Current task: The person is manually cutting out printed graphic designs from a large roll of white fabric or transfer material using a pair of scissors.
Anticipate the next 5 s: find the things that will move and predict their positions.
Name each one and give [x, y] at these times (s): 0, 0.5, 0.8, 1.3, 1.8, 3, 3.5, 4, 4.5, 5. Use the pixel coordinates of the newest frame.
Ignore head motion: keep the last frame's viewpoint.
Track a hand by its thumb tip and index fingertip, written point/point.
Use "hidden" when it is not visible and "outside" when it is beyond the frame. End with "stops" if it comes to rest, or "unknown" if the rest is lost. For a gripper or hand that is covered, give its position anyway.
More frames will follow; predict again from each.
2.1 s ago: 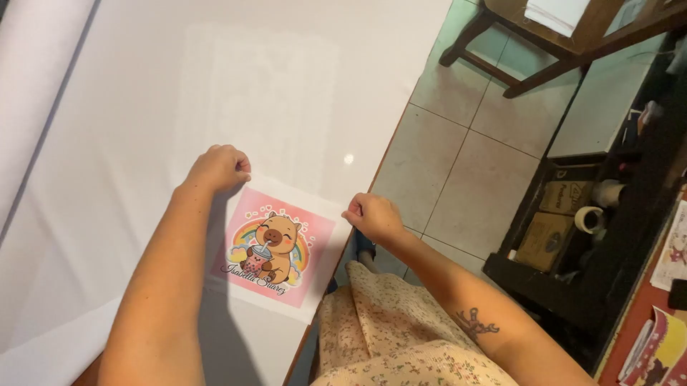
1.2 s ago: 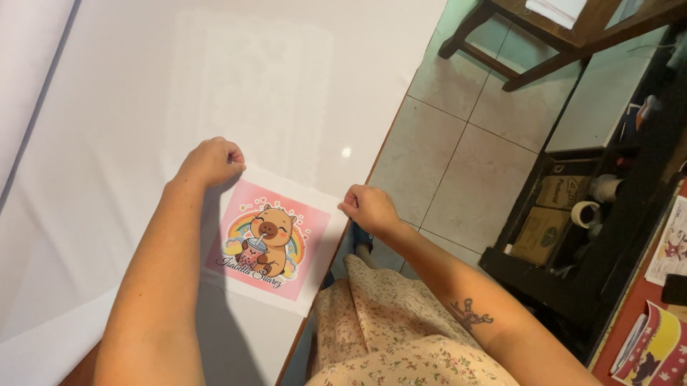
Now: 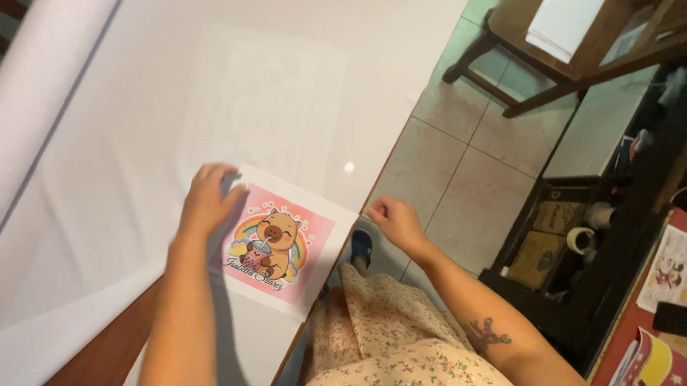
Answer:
black-handled scissors: hidden outside outside outside outside [196, 327] [175, 281] [178, 259] [180, 253] [181, 252]
left hand: [242, 187]/[236, 170] [176, 366]/outside outside outside outside [173, 296]/[182, 274] [175, 249]/[168, 242] [169, 262]/[166, 260] [176, 260]/[172, 259] [177, 260]/[173, 258]
right hand: [367, 211]/[375, 214] [359, 288]/[368, 292] [299, 328]/[308, 327] outside outside [190, 340]/[202, 353] [170, 271]/[169, 298] [170, 249]/[166, 273] [169, 243]/[165, 268] [173, 241]/[169, 267]

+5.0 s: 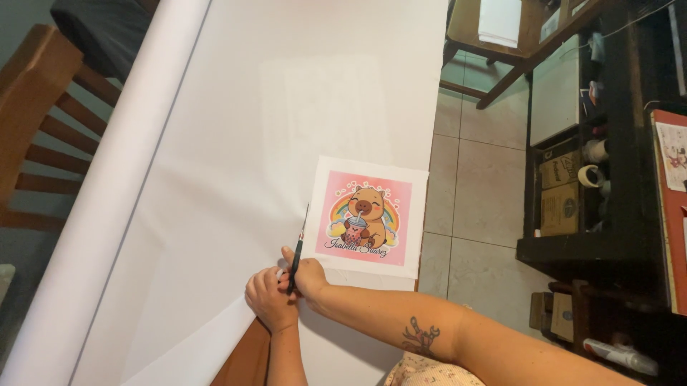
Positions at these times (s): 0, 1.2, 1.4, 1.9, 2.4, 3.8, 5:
black-handled scissors: [298, 248] [304, 227] [305, 227] [308, 214] [309, 212] [312, 194] [314, 177]
left hand: [279, 274]/[276, 272] [273, 283]/[277, 273] stops
right hand: [283, 245]/[284, 272] [287, 225]/[295, 250] [290, 225]/[296, 250] [292, 213]/[300, 239] [294, 214]/[299, 237] [297, 196]/[303, 218] [299, 178]/[303, 203]

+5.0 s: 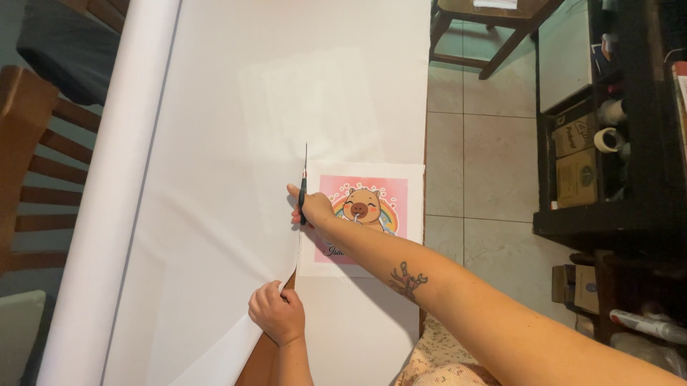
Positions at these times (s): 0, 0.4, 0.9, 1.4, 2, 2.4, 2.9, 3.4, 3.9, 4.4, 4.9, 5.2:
pink capybara print fabric square: [362, 220] [362, 220] [362, 220] [362, 220] [361, 235] [362, 244] [358, 232] [366, 206] [369, 202] [370, 198] [368, 202] [367, 196]
black-handled scissors: [304, 183] [307, 189] [364, 312] [415, 221] [385, 185] [380, 202] [386, 205] [397, 146] [398, 144] [405, 134] [407, 130] [421, 120]
left hand: [275, 296]/[279, 285] [275, 294]/[279, 284] [282, 311]/[269, 299] [333, 346]/[312, 339] [322, 194]/[317, 171] [318, 211]/[315, 205] [325, 181]/[324, 178] [323, 166]/[320, 163] [322, 163]/[318, 161] [321, 160]/[315, 157] [316, 162]/[311, 157] [306, 163]/[296, 158]
right hand: [288, 186]/[295, 211] [291, 193]/[299, 216] [390, 326]/[383, 306] [425, 229]/[426, 219] [410, 184]/[403, 170] [407, 202]/[402, 190] [410, 209]/[405, 204] [416, 159]/[420, 152] [421, 158]/[422, 150] [425, 149]/[424, 143] [429, 147]/[427, 140] [431, 138]/[438, 134]

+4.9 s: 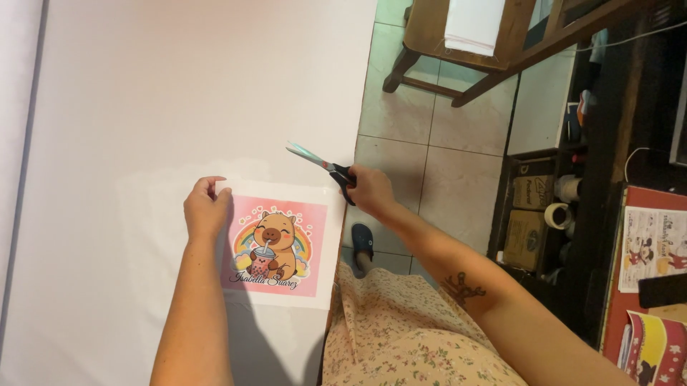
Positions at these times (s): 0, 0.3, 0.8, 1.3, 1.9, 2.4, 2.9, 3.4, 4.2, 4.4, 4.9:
black-handled scissors: [328, 167] [340, 164] [316, 267] [200, 364] [185, 345] [192, 322] [189, 316] [188, 315] [194, 305] [191, 301] [196, 292]
white fabric sheet on a roll: [170, 177] [170, 177] [170, 177] [170, 177] [184, 212] [183, 207] [181, 206] stops
left hand: [226, 192]/[222, 184] [207, 200]/[197, 191] [224, 338]/[219, 329] [197, 332]/[174, 327] [188, 324]/[179, 323] [184, 342]/[175, 343] [184, 365]/[173, 367] [192, 325]/[179, 327] [198, 318]/[199, 323] [196, 320]/[194, 316] [200, 326]/[189, 319]
right hand: [348, 189]/[349, 180] [346, 186]/[356, 180] [315, 292]/[324, 286] [166, 361]/outside [158, 340]/[168, 367] [174, 314]/[168, 343] [168, 314]/[171, 336] [171, 314]/[166, 349] [176, 304]/[180, 328] [170, 300]/[181, 321] [178, 292]/[183, 318]

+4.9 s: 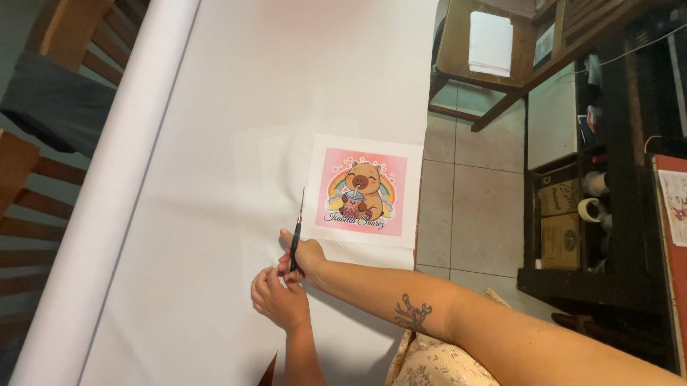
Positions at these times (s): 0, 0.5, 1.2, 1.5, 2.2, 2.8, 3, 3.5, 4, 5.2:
black-handled scissors: [297, 231] [300, 222] [302, 211] [302, 204] [305, 193] [307, 184] [308, 184] [309, 175] [309, 167] [323, 202]
right hand: [282, 230]/[286, 254] [285, 224]/[291, 245] [287, 212]/[293, 233] [286, 200]/[291, 224] [290, 193]/[295, 216] [292, 183]/[297, 206] [293, 185]/[299, 205] [294, 174]/[299, 197] [295, 165]/[299, 187] [309, 210]/[314, 230]

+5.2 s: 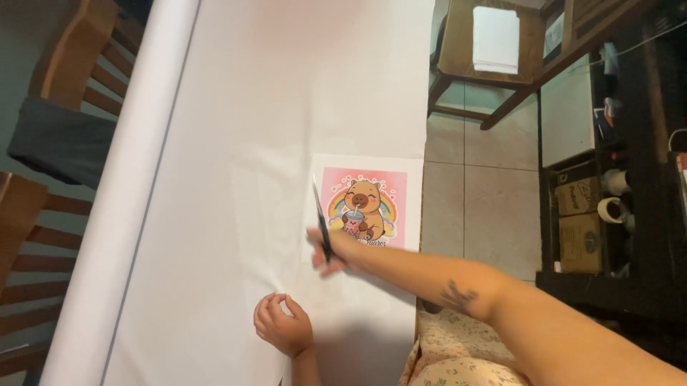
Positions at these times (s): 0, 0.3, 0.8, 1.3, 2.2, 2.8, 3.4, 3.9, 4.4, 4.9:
pink capybara print fabric square: [362, 210] [362, 210] [362, 210] [362, 210] [372, 217] [382, 178] [380, 175] [382, 173] [385, 171] [388, 174]
black-handled scissors: [322, 223] [383, 259] [413, 171] [378, 160] [382, 178] [403, 131] [402, 145] [405, 136] [404, 135] [408, 130]
white fabric sheet on a roll: [249, 212] [254, 203] [253, 186] stops
left hand: [282, 299]/[284, 298] [286, 300]/[284, 296] [328, 280]/[316, 277] [350, 222]/[345, 222] [339, 190]/[342, 184] [343, 143]/[341, 136] [338, 139]/[335, 132] [336, 140]/[334, 134] [339, 136]/[336, 131] [358, 140]/[354, 133]
right hand: [307, 231]/[314, 252] [375, 279]/[389, 277] [419, 184]/[421, 174] [396, 169]/[397, 162] [393, 192]/[393, 176] [417, 143]/[418, 135] [424, 152]/[420, 143] [428, 144]/[424, 137] [428, 142]/[424, 135] [432, 139]/[430, 132]

